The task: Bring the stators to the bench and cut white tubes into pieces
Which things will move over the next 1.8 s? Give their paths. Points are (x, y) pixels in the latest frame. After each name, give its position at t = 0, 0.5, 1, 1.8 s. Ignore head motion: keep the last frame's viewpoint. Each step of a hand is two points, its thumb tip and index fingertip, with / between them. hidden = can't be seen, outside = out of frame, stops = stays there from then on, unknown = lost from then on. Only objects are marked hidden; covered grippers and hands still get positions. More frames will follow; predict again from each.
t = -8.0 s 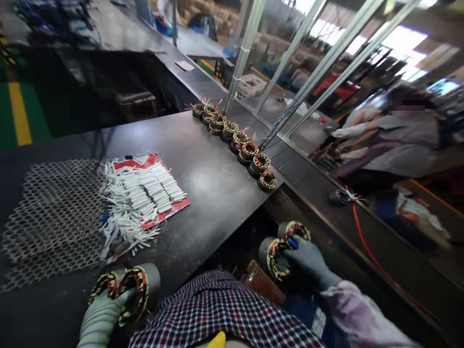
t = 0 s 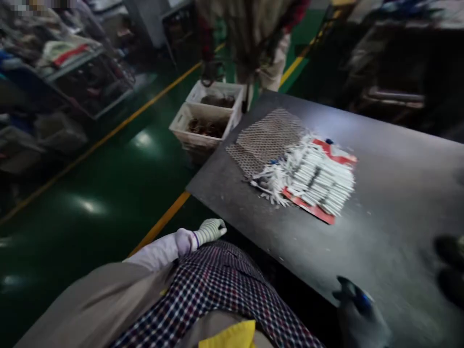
left hand: (228, 231)/(227, 230) (177, 191)/(177, 192) (176, 151)/(177, 155) (172, 125)/(173, 131)
right hand: (323, 268)/(325, 266) (233, 163)/(235, 172) (218, 134)/(220, 137) (209, 123)/(212, 126)

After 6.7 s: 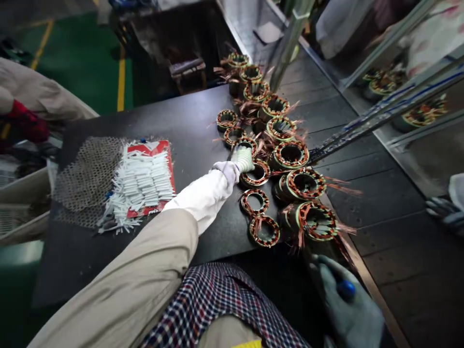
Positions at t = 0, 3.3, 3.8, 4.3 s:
pair of copper-wound stators: hidden hidden (94, 267) (258, 228)
right hand: (324, 270)/(322, 258) outside outside outside

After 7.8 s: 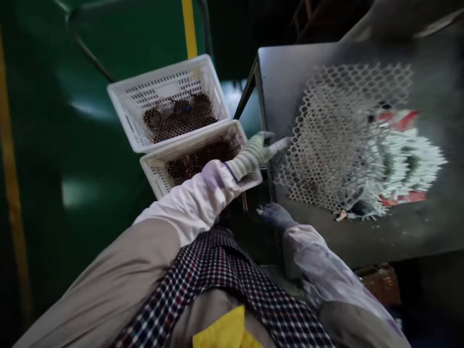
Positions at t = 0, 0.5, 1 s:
left hand: (278, 143)/(270, 140) (164, 186)/(160, 191) (165, 188)/(163, 192)
right hand: (265, 217)/(258, 214) (223, 164)/(227, 166) unknown

